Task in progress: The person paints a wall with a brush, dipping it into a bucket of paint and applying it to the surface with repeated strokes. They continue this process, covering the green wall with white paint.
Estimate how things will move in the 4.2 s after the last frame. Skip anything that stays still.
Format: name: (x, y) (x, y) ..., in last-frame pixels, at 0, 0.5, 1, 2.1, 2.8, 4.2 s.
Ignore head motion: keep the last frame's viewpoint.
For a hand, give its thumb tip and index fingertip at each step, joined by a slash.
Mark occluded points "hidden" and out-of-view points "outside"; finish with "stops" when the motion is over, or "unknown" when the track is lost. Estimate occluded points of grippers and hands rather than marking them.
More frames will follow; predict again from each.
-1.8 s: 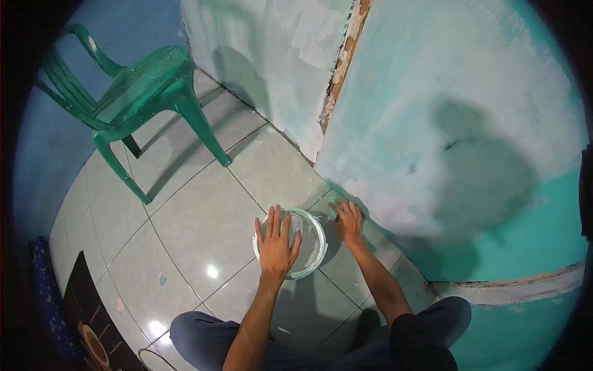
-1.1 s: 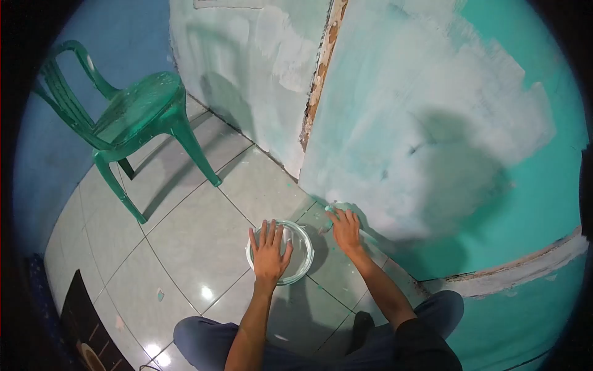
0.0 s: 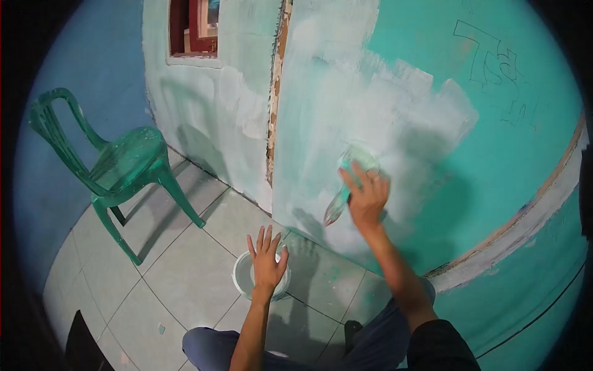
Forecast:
wide paintbrush with teal handle: (347, 185) (360, 163) (321, 216) (321, 227) (317, 242) (303, 243)
right hand: (356, 183)/(342, 167) (369, 164)/(356, 146) (325, 219)/(317, 207) (327, 229)/(316, 222) (325, 240)/(313, 232) (312, 242)/(300, 233)

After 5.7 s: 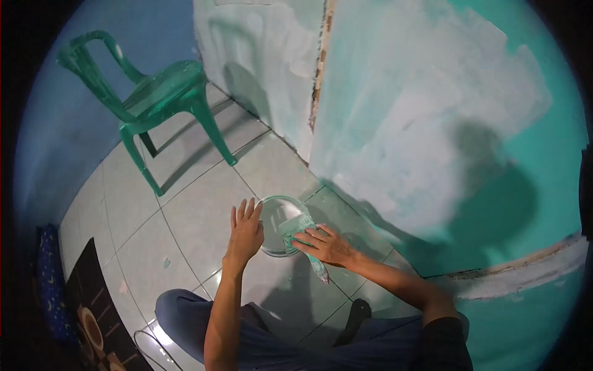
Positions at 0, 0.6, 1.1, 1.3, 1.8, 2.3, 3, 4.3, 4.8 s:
wide paintbrush with teal handle: (304, 244) (377, 190) (373, 187) (374, 183) (372, 188) (384, 171) (440, 99) (346, 215) (381, 207)
left hand: (259, 223)/(260, 201) (294, 213)/(293, 193) unknown
right hand: (307, 247)/(294, 240) (376, 196)/(367, 179) (375, 194)/(365, 178) (377, 188)/(368, 172) (374, 194)/(364, 180) (391, 175)/(379, 159) (446, 105)/(432, 81) (352, 220)/(345, 212) (384, 211)/(375, 201)

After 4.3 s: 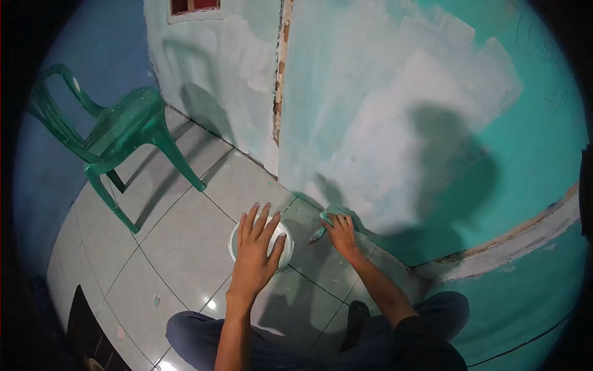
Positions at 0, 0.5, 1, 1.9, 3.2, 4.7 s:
wide paintbrush with teal handle: (324, 224) (359, 212) (314, 224) (451, 29) (525, 97) (402, 207)
left hand: (282, 236)/(279, 212) (288, 244)/(284, 224) (266, 257)/(262, 238) (318, 214)/(316, 187) (391, 168)/(400, 140) (423, 237)/(426, 221)
right hand: (331, 227)/(322, 220) (361, 215)/(351, 207) (322, 224)/(311, 217) (460, 37)/(446, 6) (529, 99)/(528, 70) (415, 207)/(403, 192)

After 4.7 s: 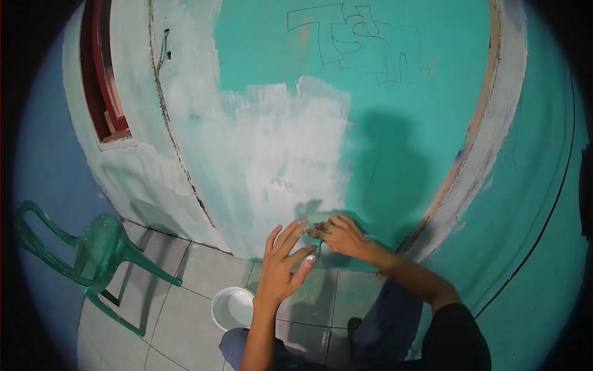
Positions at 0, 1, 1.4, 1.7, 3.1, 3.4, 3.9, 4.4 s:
wide paintbrush with teal handle: (315, 239) (304, 163) (285, 241) (267, 173) (333, 174) (333, 232) (339, 257) (332, 240)
left hand: (313, 261)/(313, 248) (265, 236)/(262, 220) (247, 241)/(243, 226) (234, 239)/(231, 225) (282, 227)/(282, 210) (292, 228)/(293, 212) (310, 224)/(311, 208) (306, 221)/(306, 206)
right hand: (327, 233)/(310, 228) (319, 151)/(293, 135) (297, 233)/(280, 224) (279, 172)/(256, 162) (345, 167)/(322, 154) (346, 226)/(328, 213) (347, 252)/(331, 242) (342, 229)/(328, 222)

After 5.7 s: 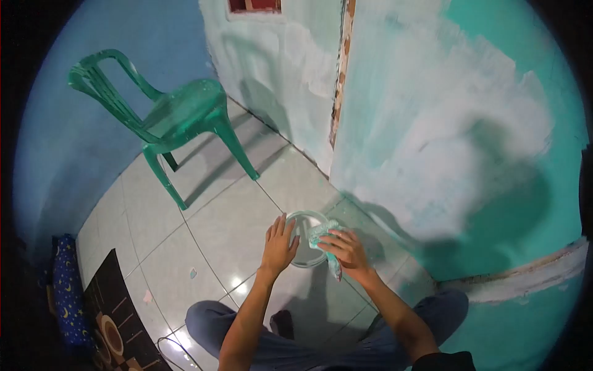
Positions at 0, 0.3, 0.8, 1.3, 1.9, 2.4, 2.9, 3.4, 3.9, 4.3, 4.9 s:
wide paintbrush with teal handle: (326, 245) (328, 249) (339, 262) (364, 282) (369, 283) (379, 283) (378, 288) (378, 289) (388, 283) (390, 275) (390, 281)
white paint bucket: (307, 239) (307, 239) (324, 253) (361, 275) (380, 256) stops
left hand: (297, 237)/(293, 219) (299, 234)/(294, 216) (303, 251)/(308, 233) (339, 278)/(354, 262) (347, 301)/(353, 257) (351, 288)/(360, 248) (353, 287)/(359, 249) (352, 286)/(356, 244) (360, 279)/(365, 240) (363, 276)/(369, 231) (363, 277)/(370, 234)
right hand: (331, 247)/(320, 242) (330, 254)/(323, 249) (344, 265)/(336, 263) (372, 289)/(359, 286) (376, 292)/(365, 285) (383, 295)/(375, 288) (381, 296)/(371, 291) (380, 293)/(372, 289) (390, 288)/(379, 285) (393, 279)/(382, 275) (390, 283)/(382, 272)

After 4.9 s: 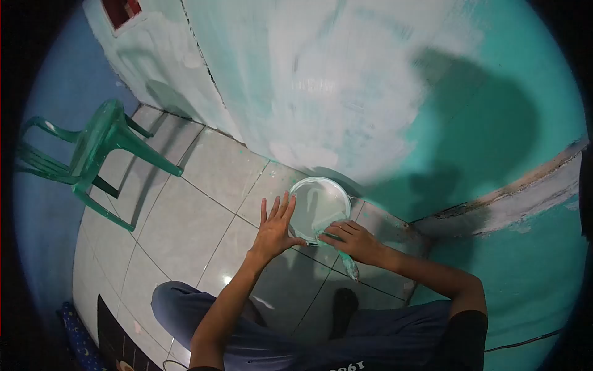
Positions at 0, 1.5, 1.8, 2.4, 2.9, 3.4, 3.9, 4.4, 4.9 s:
wide paintbrush with teal handle: (335, 242) (477, 113) (514, 80) (488, 51) (475, 68) (464, 68) (495, 97) (456, 151) (425, 170)
left hand: (304, 244)/(292, 193) (417, 164)/(439, 115) (418, 162)/(439, 111) (403, 135)/(421, 79) (428, 206)/(452, 177) (372, 140)/(385, 124) (393, 153)/(403, 140) (417, 158)/(431, 134) (411, 152)/(428, 123)
right hand: (339, 244)/(321, 235) (478, 102)/(476, 71) (510, 68)/(507, 29) (496, 58)/(479, 16) (481, 74)/(464, 34) (472, 77)/(447, 34) (498, 99)/(487, 50) (473, 142)/(460, 111) (444, 159)/(422, 135)

